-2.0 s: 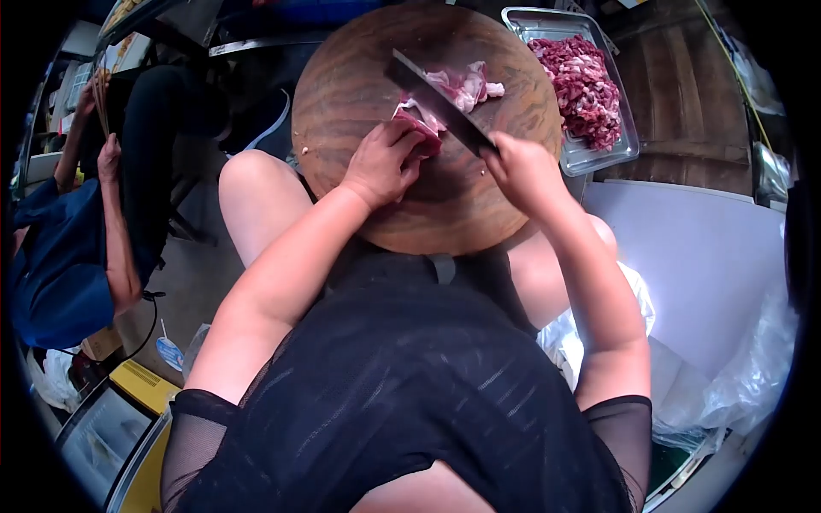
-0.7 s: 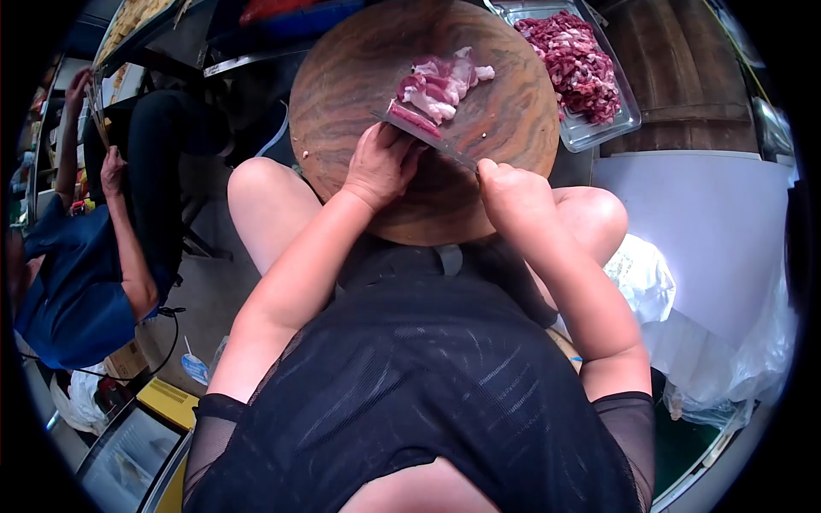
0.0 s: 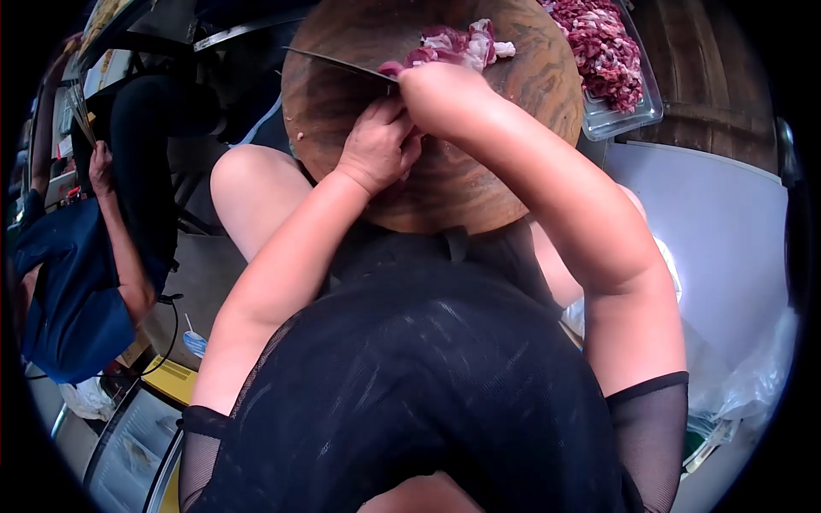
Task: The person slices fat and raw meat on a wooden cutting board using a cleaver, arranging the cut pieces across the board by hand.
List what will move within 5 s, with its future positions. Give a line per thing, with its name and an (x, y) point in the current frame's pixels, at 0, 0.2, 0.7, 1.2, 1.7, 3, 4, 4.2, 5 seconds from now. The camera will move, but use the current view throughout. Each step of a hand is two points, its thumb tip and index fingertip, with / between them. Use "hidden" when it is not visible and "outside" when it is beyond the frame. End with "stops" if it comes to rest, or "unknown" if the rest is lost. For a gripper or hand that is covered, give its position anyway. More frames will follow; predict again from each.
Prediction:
steel cleaver: (346, 68) (435, 110) (446, 138) (429, 118) (435, 117) (340, 105) (455, 94) (432, 138) (334, 85)
chunk of raw meat: (408, 128) (415, 130) (415, 119) (412, 112) (411, 137) (387, 114) (407, 125) (409, 124) (388, 107)
left hand: (415, 136)/(423, 115) (417, 133)/(423, 113) (415, 146)/(423, 122) (414, 139)/(423, 116) (408, 141)/(412, 120) (409, 155)/(411, 126) (405, 150)/(411, 126) (408, 149)/(412, 124) (407, 142)/(404, 114)
right hand: (420, 107)/(421, 103) (500, 151)/(506, 148) (506, 181)/(510, 181) (491, 163)/(492, 163) (503, 158)/(506, 157) (412, 139)/(414, 135) (498, 150)/(506, 150) (484, 162)/(490, 160) (414, 113)/(414, 108)

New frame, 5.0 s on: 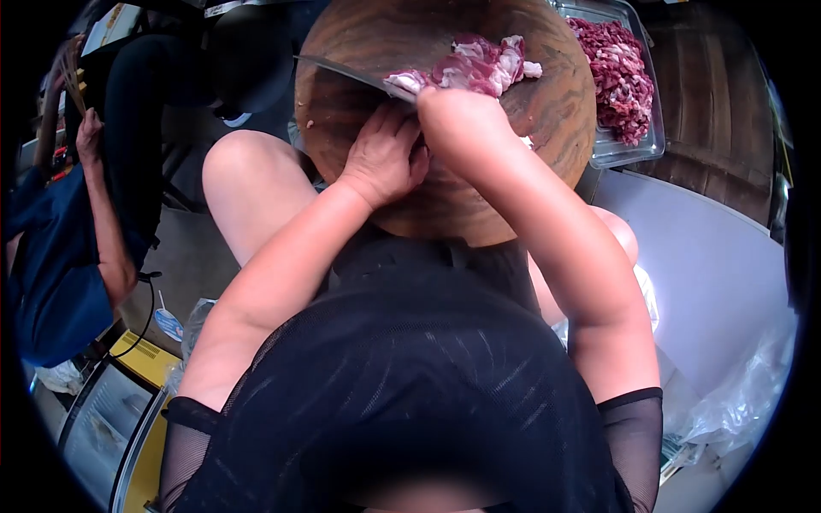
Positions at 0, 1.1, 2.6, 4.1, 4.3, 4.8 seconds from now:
steel cleaver: (359, 77) (376, 101) (416, 124) (442, 158) (429, 136) (441, 149)
chunk of raw meat: (410, 109) (416, 124) (436, 143) (425, 141) (421, 138) (427, 151)
left hand: (424, 147)/(426, 119) (423, 162)/(432, 140) (425, 169)/(438, 150) (422, 172)/(432, 147) (423, 172)/(433, 148) (419, 175)/(432, 155)
right hand: (438, 120)/(438, 115) (452, 143)/(451, 141) (482, 171)/(481, 171) (505, 214)/(504, 211) (491, 191)/(493, 189) (503, 201)/(498, 196)

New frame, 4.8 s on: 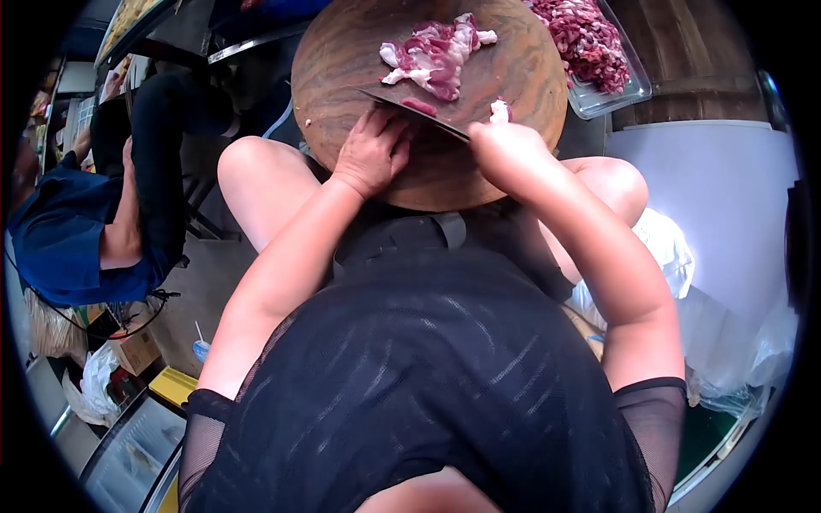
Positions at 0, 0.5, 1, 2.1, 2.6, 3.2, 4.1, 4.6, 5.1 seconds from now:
steel cleaver: (417, 115) (435, 118) (381, 59) (349, 97) (465, 118) (365, 76) (394, 121) (419, 133) (415, 144)
chunk of raw meat: (407, 121) (401, 120) (403, 119) (383, 106) (396, 131) (405, 129) (394, 122) (395, 132) (390, 132)
left hand: (405, 145)/(410, 122) (402, 143)/(401, 123) (403, 143)/(403, 124) (401, 139)/(402, 117) (402, 151)/(404, 127) (405, 151)/(408, 130) (400, 149)/(404, 128) (401, 148)/(404, 132) (398, 153)/(399, 136)
right hand: (485, 148)/(482, 148) (490, 164)/(487, 150) (436, 88)/(436, 84) (407, 120)/(407, 117) (508, 173)/(515, 174) (419, 109)/(427, 108) (452, 159)/(454, 156) (483, 167)/(486, 164) (479, 189)/(483, 188)

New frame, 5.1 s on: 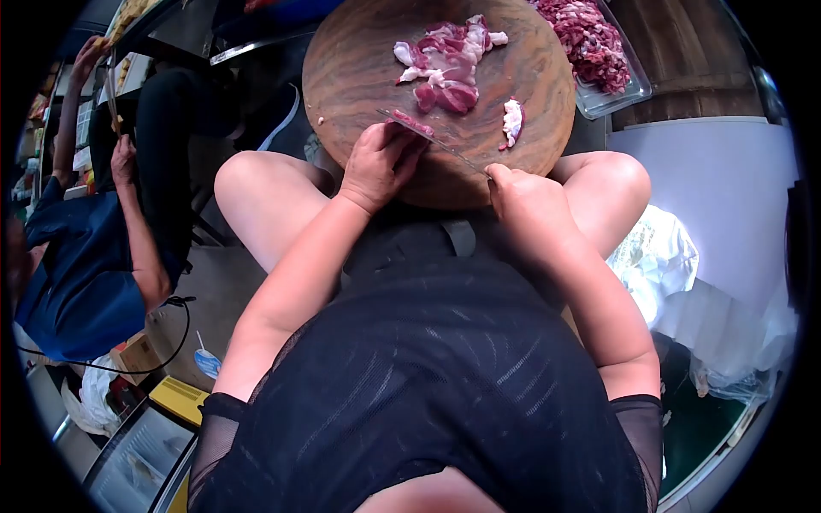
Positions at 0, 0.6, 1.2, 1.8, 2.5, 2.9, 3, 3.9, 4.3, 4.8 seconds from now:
steel cleaver: (436, 142) (371, 111) (474, 110) (402, 134) (462, 144) (434, 143) (423, 138) (439, 127) (386, 88) (464, 127)
right hand: (500, 187)/(503, 186) (438, 145)/(440, 145) (521, 167)/(523, 163) (470, 174)/(473, 175) (519, 185)/(521, 181) (495, 185)/(494, 182) (482, 177)/(482, 176) (492, 176)/(489, 166) (438, 133)/(439, 128) (515, 182)/(512, 164)

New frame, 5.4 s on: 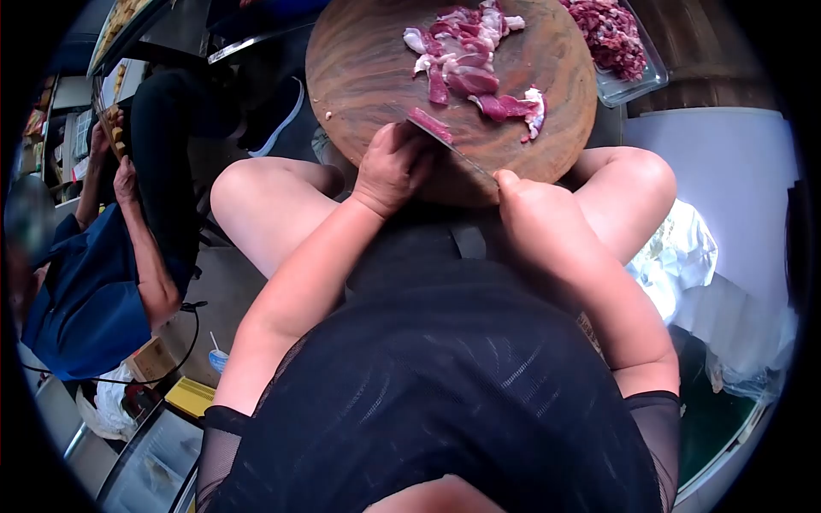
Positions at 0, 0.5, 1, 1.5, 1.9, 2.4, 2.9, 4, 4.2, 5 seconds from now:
steel cleaver: (452, 155) (404, 118) (530, 120) (455, 141) (358, 87) (495, 113) (447, 149) (456, 140) (441, 139) (442, 130)
chunk of raw meat: (426, 131) (433, 132) (438, 146) (431, 132) (431, 134) (430, 138) (428, 129) (419, 131) stops
left hand: (428, 155)/(432, 135) (424, 150)/(430, 135) (429, 155)/(437, 141) (429, 153)/(439, 134) (435, 154)/(439, 136) (425, 151)/(430, 139) (427, 149)/(433, 132) (403, 142)/(405, 125) (411, 140)/(414, 128) (410, 134)/(413, 121)
right hand: (513, 197)/(512, 194) (477, 154)/(475, 148) (560, 184)/(560, 176) (524, 187)/(523, 184) (426, 123)/(427, 119) (545, 178)/(545, 170) (518, 199)/(518, 197) (522, 188)/(523, 180) (513, 186)/(515, 185) (506, 166)/(509, 161)

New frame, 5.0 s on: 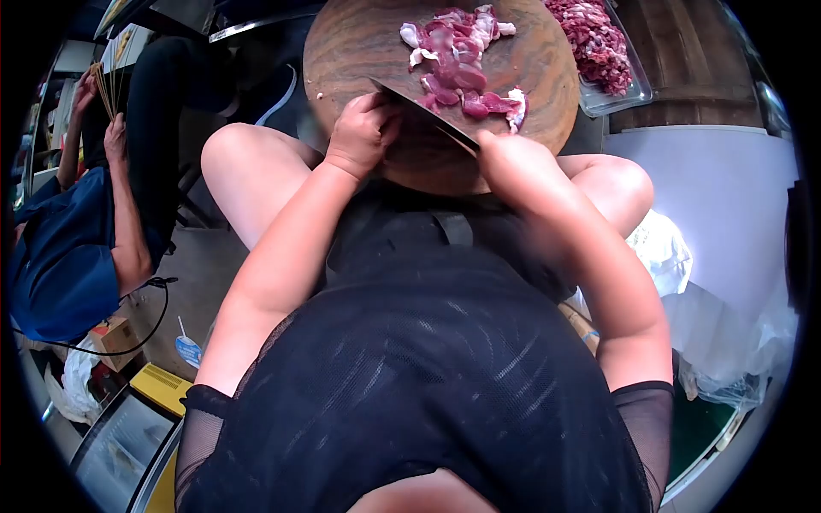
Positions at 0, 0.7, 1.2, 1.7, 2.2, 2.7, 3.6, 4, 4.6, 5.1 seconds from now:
steel cleaver: (426, 117) (416, 119) (334, 69) (478, 101) (466, 115) (444, 134) (415, 131) (461, 117) (448, 131) (426, 138)
chunk of raw meat: (400, 117) (393, 118) (393, 114) (393, 110) (414, 136) (411, 136) (410, 132) (421, 124) (408, 128) (407, 133)
left hand: (395, 119)/(400, 107) (388, 120)/(390, 112) (389, 114)/(389, 107) (390, 110)/(384, 104) (404, 142)/(411, 133) (392, 139)/(395, 127) (398, 143)/(409, 133) (414, 138)/(420, 125) (397, 127)/(394, 114) (409, 144)/(411, 139)
right hand: (485, 154)/(488, 151) (478, 164)/(480, 163) (399, 108)/(397, 107) (517, 151)/(522, 151) (504, 173)/(508, 170) (486, 182)/(494, 182) (479, 172)/(477, 174) (500, 170)/(506, 173) (487, 186)/(492, 188) (484, 186)/(489, 186)

